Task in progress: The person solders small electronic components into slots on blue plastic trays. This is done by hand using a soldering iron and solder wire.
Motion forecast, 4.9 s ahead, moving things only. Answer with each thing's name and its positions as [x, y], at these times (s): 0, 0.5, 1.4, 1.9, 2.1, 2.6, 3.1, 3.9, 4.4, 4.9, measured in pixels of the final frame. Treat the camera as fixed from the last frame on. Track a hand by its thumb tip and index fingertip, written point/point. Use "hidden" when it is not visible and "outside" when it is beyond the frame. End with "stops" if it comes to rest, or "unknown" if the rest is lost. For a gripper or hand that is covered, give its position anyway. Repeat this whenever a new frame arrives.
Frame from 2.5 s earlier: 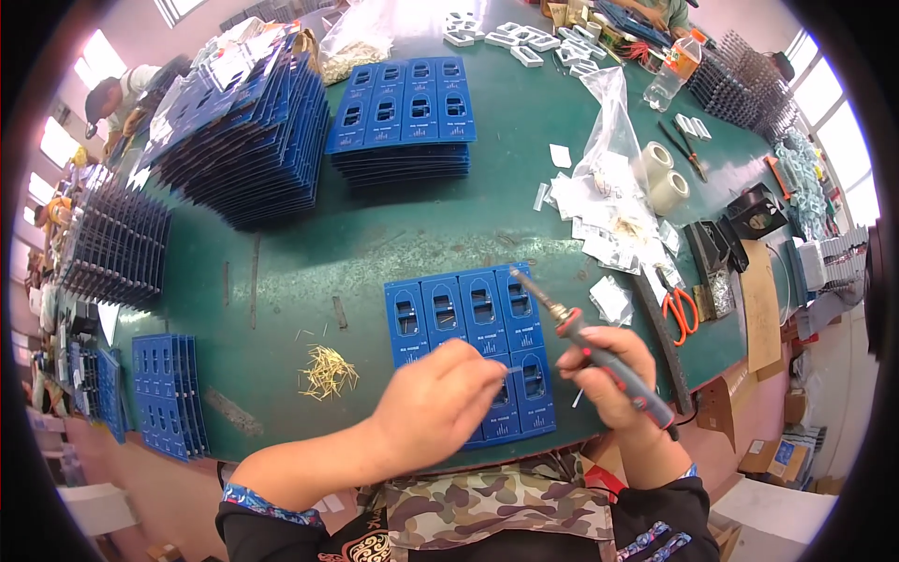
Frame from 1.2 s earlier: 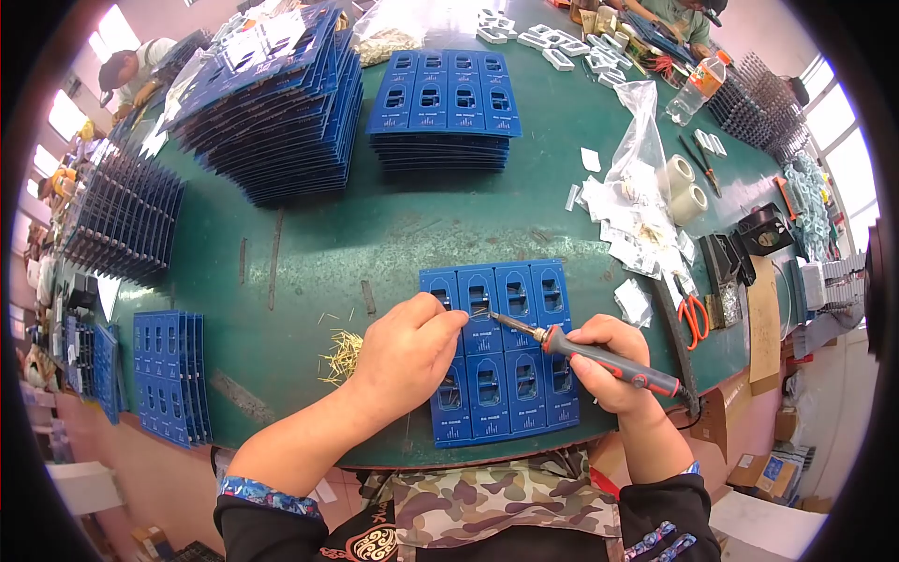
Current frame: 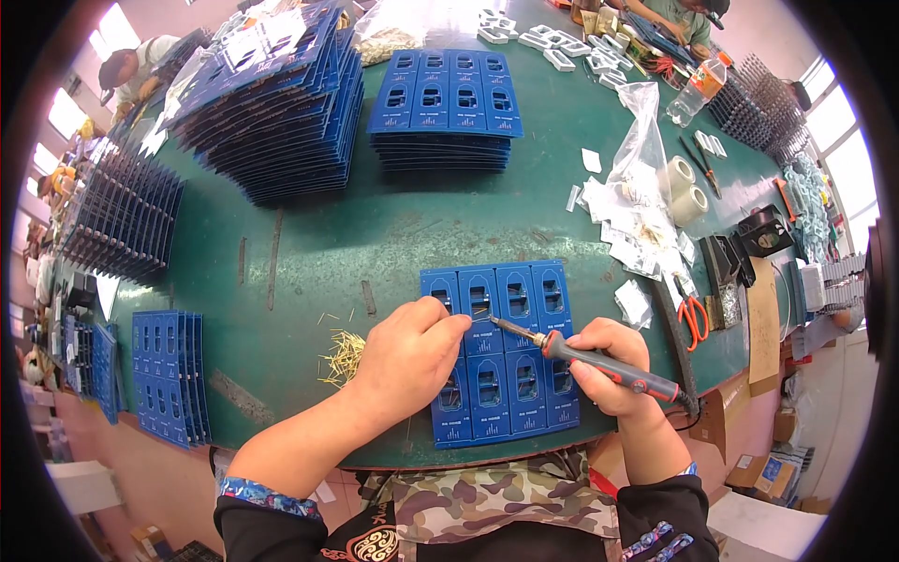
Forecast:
gray and red soldering iron: [584, 357] [585, 358] [601, 326] [584, 334] [582, 334] [590, 329] [581, 337] [582, 338] [578, 340] [577, 350]
thin solder wire: [476, 320] [477, 319] [474, 293] [476, 297] [477, 297] [476, 296] [478, 301] [479, 300] [478, 302] [518, 369]
left hand: [456, 336]/[463, 322] [456, 334]/[464, 321] [453, 309]/[461, 295] [456, 312]/[463, 298] [456, 312]/[463, 299] [456, 313]/[464, 301] [458, 317]/[465, 304] [458, 318]/[465, 304] [460, 316]/[467, 304] [496, 387]/[503, 371]
right hand: [574, 367]/[574, 347] [573, 370]/[574, 348] [589, 342]/[591, 318] [571, 346]/[574, 324] [569, 345]/[571, 324] [575, 345]/[577, 324] [570, 349]/[572, 329] [569, 350]/[573, 329] [566, 353]/[569, 331] [549, 375]/[556, 330]

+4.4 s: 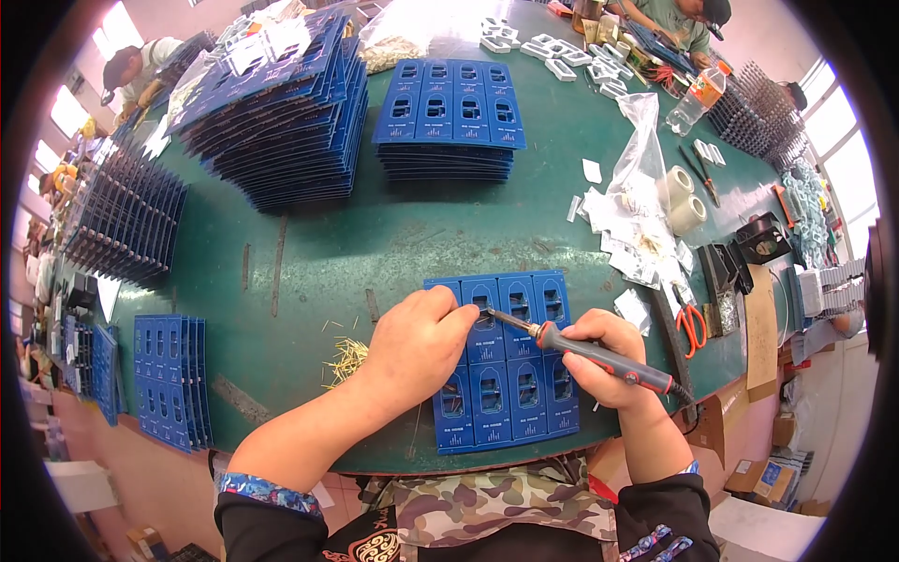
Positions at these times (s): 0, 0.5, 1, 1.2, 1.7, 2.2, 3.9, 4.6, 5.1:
gray and red soldering iron: [579, 348] [577, 359] [583, 349] [574, 339] [555, 341] [550, 344] [546, 351] [554, 361] [553, 364]
thin solder wire: [480, 311] [520, 377] [471, 340] [437, 307] [443, 309] [443, 310] [445, 313] [449, 323] [453, 327]
left hand: [463, 325]/[470, 313] [499, 395]/[505, 379] [448, 359]/[453, 344] [419, 326]/[426, 312] [423, 325]/[429, 312] [425, 326]/[431, 312] [429, 328]/[433, 315] [432, 337]/[437, 326] [437, 341]/[441, 329]
right hand: [567, 361]/[569, 339] [550, 382]/[557, 339] [561, 375]/[562, 336] [552, 354]/[547, 325] [538, 352]/[538, 331] [535, 356]/[536, 335] [534, 365]/[533, 342] [542, 373]/[542, 350] [542, 374]/[540, 355]

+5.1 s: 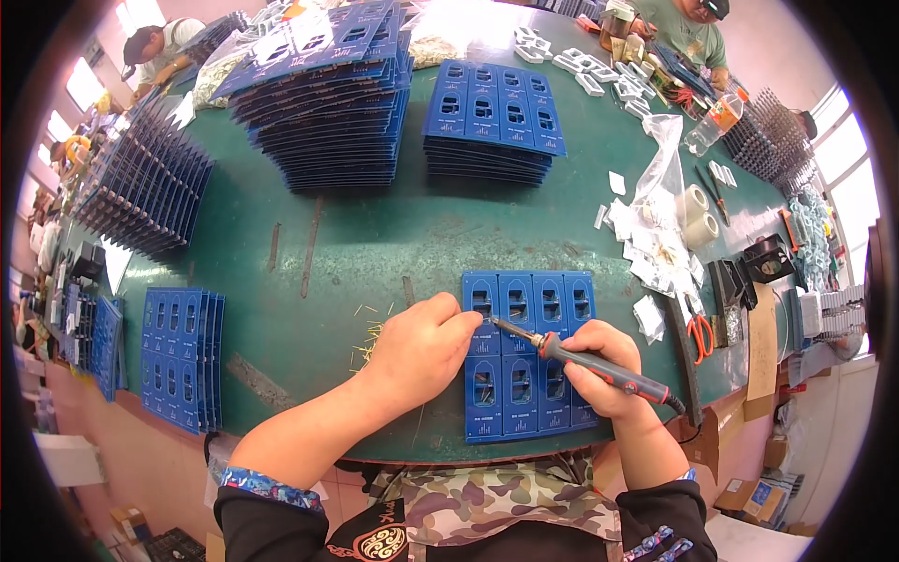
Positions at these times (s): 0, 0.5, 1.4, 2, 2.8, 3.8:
gray and red soldering iron: [579, 358] [579, 358] [577, 359] [587, 354] [589, 353] [607, 338]
thin solder wire: [485, 319] [486, 321] [486, 321] [478, 315] [466, 306] [467, 305]
left hand: [467, 332]/[473, 320] [469, 333]/[475, 321] [470, 334]/[475, 322] [466, 331]/[468, 319] [454, 320]/[455, 311] [452, 320]/[455, 310]
right hand: [568, 368]/[567, 349] [566, 369]/[568, 350] [565, 372]/[567, 352] [578, 363]/[579, 343] [574, 357]/[561, 340] [598, 353]/[577, 330]

